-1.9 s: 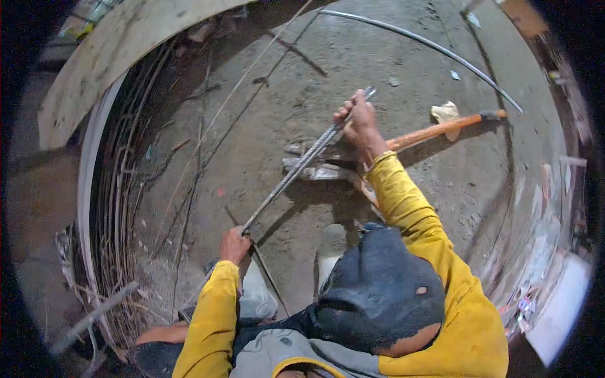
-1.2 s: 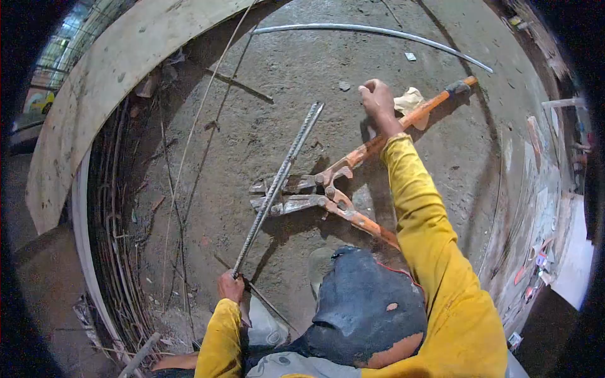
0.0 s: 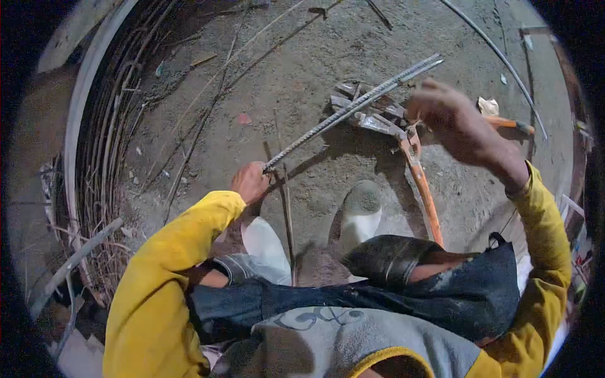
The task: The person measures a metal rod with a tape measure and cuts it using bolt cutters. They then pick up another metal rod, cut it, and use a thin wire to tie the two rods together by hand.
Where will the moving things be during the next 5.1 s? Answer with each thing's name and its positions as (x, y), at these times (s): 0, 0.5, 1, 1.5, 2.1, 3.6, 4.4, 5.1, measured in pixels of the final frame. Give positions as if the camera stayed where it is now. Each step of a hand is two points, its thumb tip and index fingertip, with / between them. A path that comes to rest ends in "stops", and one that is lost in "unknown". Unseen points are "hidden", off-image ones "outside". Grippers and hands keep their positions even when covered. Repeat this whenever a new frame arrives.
long steel rebar rod: (282, 156) (277, 160) (274, 162) (248, 182) (247, 182) stops
short steel rebar piece: (354, 106) (352, 106) (336, 115) (320, 123) (317, 126) (293, 144) (301, 140) (294, 143)
small gray marking stone: hidden hidden hidden hidden hidden (235, 209) (232, 197) (244, 201)
left hand: (268, 175)/(264, 174) (269, 176)/(266, 178) (271, 177)/(264, 178) (229, 207)/(230, 188) (231, 180)/(242, 186) (242, 188)/(238, 188) (245, 186)/(246, 185) (242, 187)/(241, 191)
right hand: (422, 119)/(415, 114) (303, 147)/(307, 147) (305, 150)/(306, 148) (305, 148)/(305, 145) (302, 148)/(304, 146) (234, 212)/(239, 216) (236, 197)/(232, 203) (245, 200)/(244, 206)

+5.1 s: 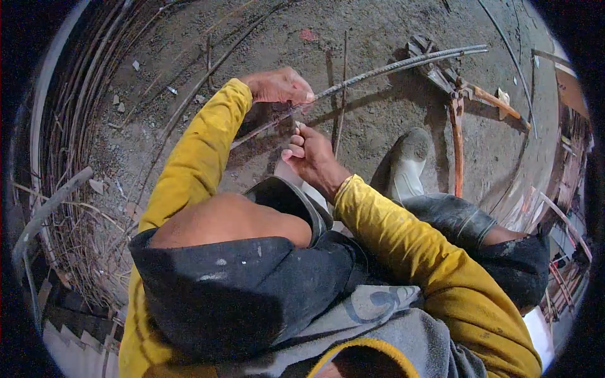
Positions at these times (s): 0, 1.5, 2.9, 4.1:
long steel rebar rod: (312, 98) (311, 101) (314, 98) (361, 78)
short steel rebar piece: (399, 64) (397, 65) (415, 58) (535, 153)
left hand: (314, 100)/(302, 109) (312, 100)/(299, 106) (287, 93)/(291, 115) (289, 106)/(280, 119)
right hand: (299, 123)/(299, 130) (310, 117)/(307, 126) (421, 45)/(416, 60) (557, 114)/(549, 127)

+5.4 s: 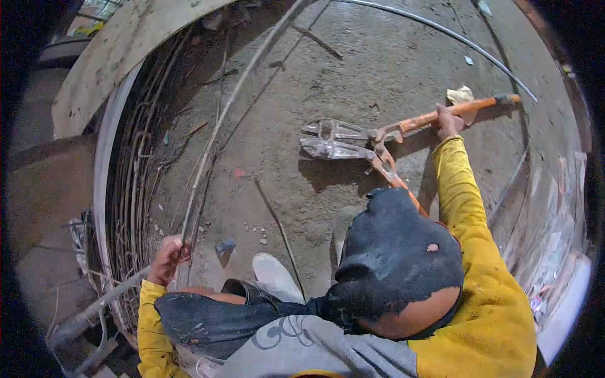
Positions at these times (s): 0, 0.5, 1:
long steel rebar rod: (208, 151) (225, 159) (324, 107)
orange-handled bolt cutters: (382, 145) (359, 153) (341, 172)
left hand: (177, 240)/(183, 254) (213, 180)/(211, 196) (317, 115)/(315, 126)
right hand: (438, 104)/(445, 114) (509, 122)/(503, 139) (566, 275)/(556, 263)

